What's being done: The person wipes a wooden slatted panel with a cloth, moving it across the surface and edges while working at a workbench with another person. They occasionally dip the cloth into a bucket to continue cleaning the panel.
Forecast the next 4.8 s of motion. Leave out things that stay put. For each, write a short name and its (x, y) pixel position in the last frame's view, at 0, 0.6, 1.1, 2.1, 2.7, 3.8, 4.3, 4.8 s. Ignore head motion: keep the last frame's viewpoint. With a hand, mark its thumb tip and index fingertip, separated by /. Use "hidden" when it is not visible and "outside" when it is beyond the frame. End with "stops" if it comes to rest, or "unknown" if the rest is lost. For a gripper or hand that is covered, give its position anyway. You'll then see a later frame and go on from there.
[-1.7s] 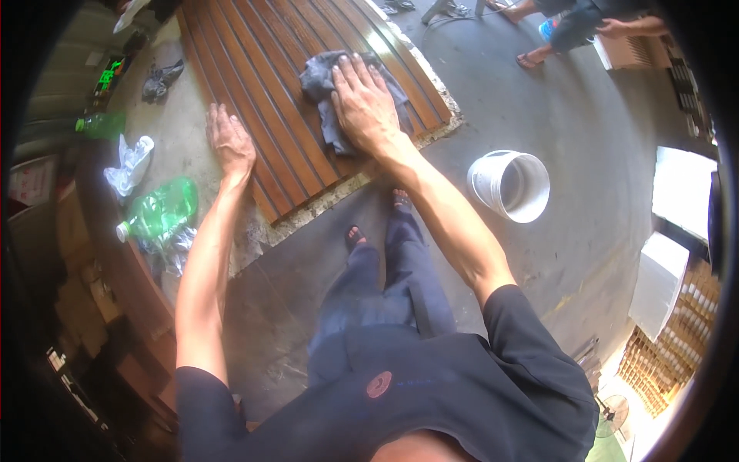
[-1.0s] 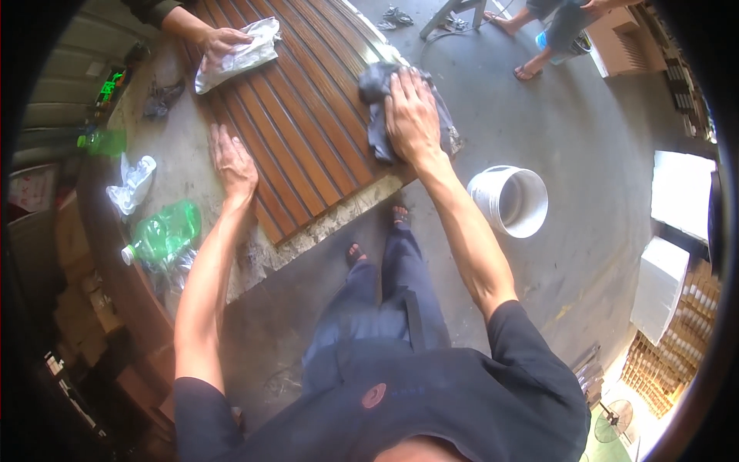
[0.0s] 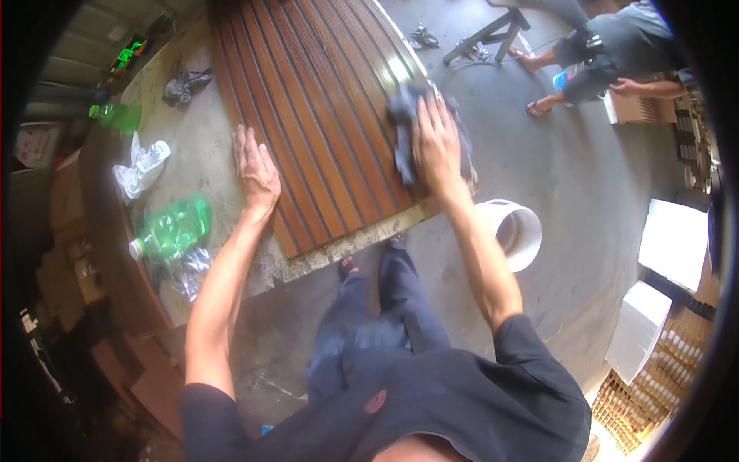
dark grey cloth: (418, 129) (390, 186) (366, 196) (413, 268) (321, 286) (237, 268) (227, 257) (227, 257)
stained white cloth: (188, 271) (188, 271) (188, 271) (188, 271) (190, 263) (175, 297) (176, 345) (337, 297)
left hand: (263, 145)/(252, 126) (265, 144)/(251, 126) (265, 139)/(255, 122) (283, 215)/(267, 198) (197, 259)/(182, 251) (167, 287)/(166, 274) (187, 346)/(183, 321) (325, 318)/(330, 291)
right hand: (417, 119)/(425, 96) (385, 192)/(388, 163) (354, 202)/(352, 170) (386, 290)/(361, 274) (302, 291)/(302, 293) (227, 282)/(213, 264) (206, 341)/(204, 319) (364, 310)/(365, 269)

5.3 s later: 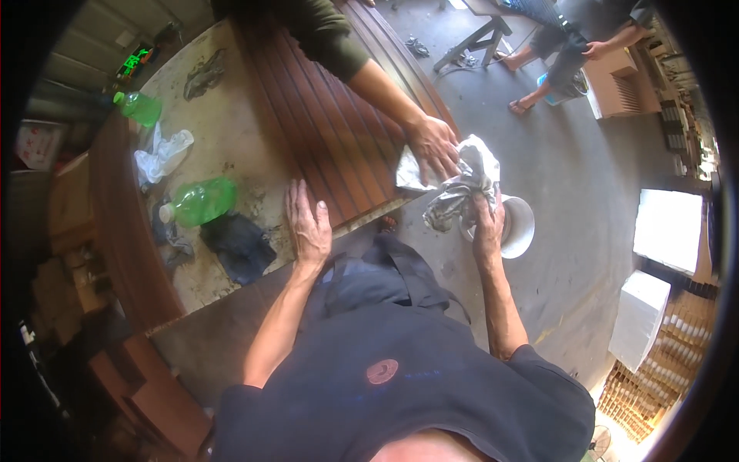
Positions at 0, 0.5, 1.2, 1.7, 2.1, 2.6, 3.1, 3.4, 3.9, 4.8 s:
stained white cloth: (468, 182) (449, 138) (415, 118) (389, 93) (344, 107) (304, 119) (287, 99) (340, 168) (372, 117) (346, 189)
left hand: (322, 201)/(304, 180) (326, 194)/(311, 175) (316, 205)/(301, 184) (318, 208)/(301, 189) (308, 204)/(284, 193) (306, 204)/(283, 193) (312, 202)/(296, 190) (309, 210)/(294, 196) (304, 216)/(292, 200) (306, 213)/(290, 194)
right hand: (475, 196)/(475, 187) (460, 163)/(466, 126) (413, 133)/(410, 109) (389, 106)/(382, 83) (343, 118)/(328, 98) (305, 139)/(285, 126) (290, 110)/(271, 95) (342, 174)/(316, 154) (374, 116)/(362, 91) (347, 219)/(332, 201)

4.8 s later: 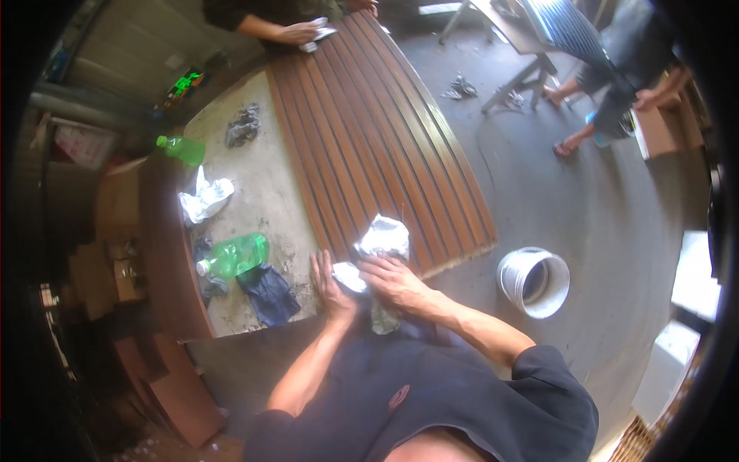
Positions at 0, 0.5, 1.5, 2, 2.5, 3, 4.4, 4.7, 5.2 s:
dark grey cloth: (269, 295) (269, 295) (269, 295) (269, 295) (269, 295) (269, 295) (278, 284) (280, 279) (251, 318)
stained white cloth: (376, 256) (469, 226) (370, 248) (556, 255) (365, 272) (383, 302) (380, 304) (388, 294) (341, 308)
left hand: (340, 271)/(326, 251) (355, 227)/(352, 203) (352, 230)/(345, 203) (350, 229)/(351, 207) (324, 221)/(318, 196) (301, 286)/(304, 270) (260, 277)/(245, 275) (283, 272)/(258, 268) (236, 312)/(235, 305)
right hand: (377, 282)/(363, 265) (492, 237)/(510, 233) (357, 259)/(360, 237) (563, 256)/(567, 249) (369, 286)/(371, 271) (395, 305)/(392, 296) (388, 301)/(382, 289) (394, 298)/(389, 289) (337, 313)/(336, 299)

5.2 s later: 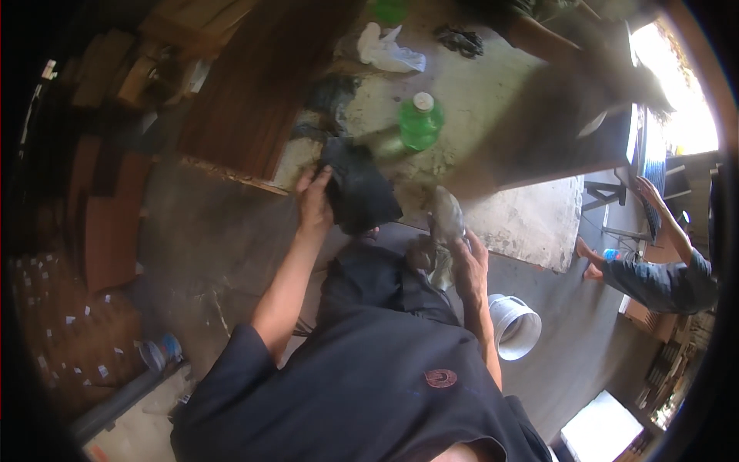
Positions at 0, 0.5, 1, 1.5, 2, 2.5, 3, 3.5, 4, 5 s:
dark grey cloth: (359, 185) (314, 177) (437, 236) (454, 285) (473, 328) (506, 338) (495, 342) (453, 352) (441, 353) (419, 353)
stained white cloth: (441, 237) (379, 160) stops
left hand: (328, 167)/(327, 160) (279, 166)/(283, 138) (416, 211)/(413, 197) (446, 234)/(480, 261) (479, 306)/(494, 309) (500, 325)/(507, 316) (486, 328)/(490, 315) (425, 207)/(440, 177) (424, 210)/(445, 185) (413, 199)/(441, 179)
right hand: (454, 238)/(451, 225) (371, 198)/(373, 167) (467, 251)/(455, 253) (447, 313)/(463, 292) (488, 333)/(495, 316) (504, 363)/(512, 340) (508, 369)/(508, 340) (459, 350)/(460, 343) (426, 370)/(427, 364) (428, 352)/(427, 346)

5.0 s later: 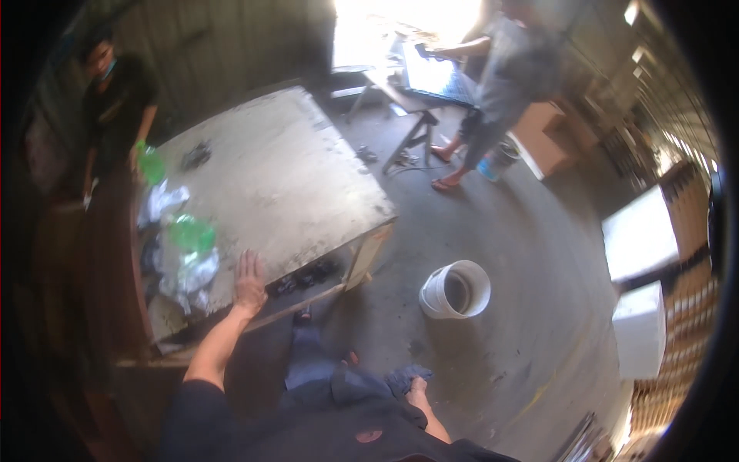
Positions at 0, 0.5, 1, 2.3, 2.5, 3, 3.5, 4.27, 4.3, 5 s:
dark grey cloth: (406, 379) (387, 371) (385, 367) (399, 374) stops
left hand: (257, 285)/(255, 255) (245, 280)/(239, 250) (248, 266)/(243, 241) (254, 282)/(250, 251) (254, 283)/(250, 253) (252, 283)/(250, 251) (246, 282)/(244, 245) stops
right hand: (412, 371)/(408, 368) (392, 369)/(388, 369) (385, 364)/(386, 363) (406, 369)/(402, 367) (407, 369)/(403, 367) (408, 371)/(403, 369) stops

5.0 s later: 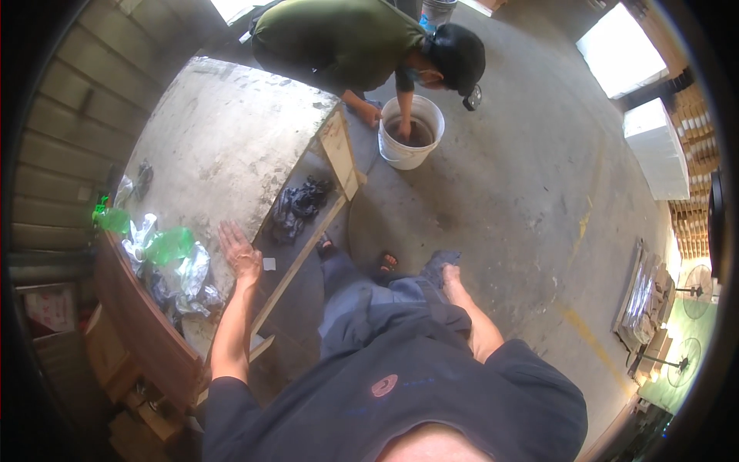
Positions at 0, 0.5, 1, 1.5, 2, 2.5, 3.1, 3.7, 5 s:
dark grey cloth: (439, 267) (439, 266) (440, 263) (452, 260) (457, 255) (445, 266) stops
left hand: (250, 247)/(231, 219) (250, 246)/(232, 218) (253, 247)/(233, 218) (266, 239)/(247, 213) (266, 238)/(248, 211) (253, 248)/(236, 218) stops
right hand: (441, 262)/(439, 263) (440, 262)/(438, 264) (443, 259)/(443, 261) (447, 251)/(444, 252) (449, 245)/(446, 245) (447, 257)/(442, 261) stops

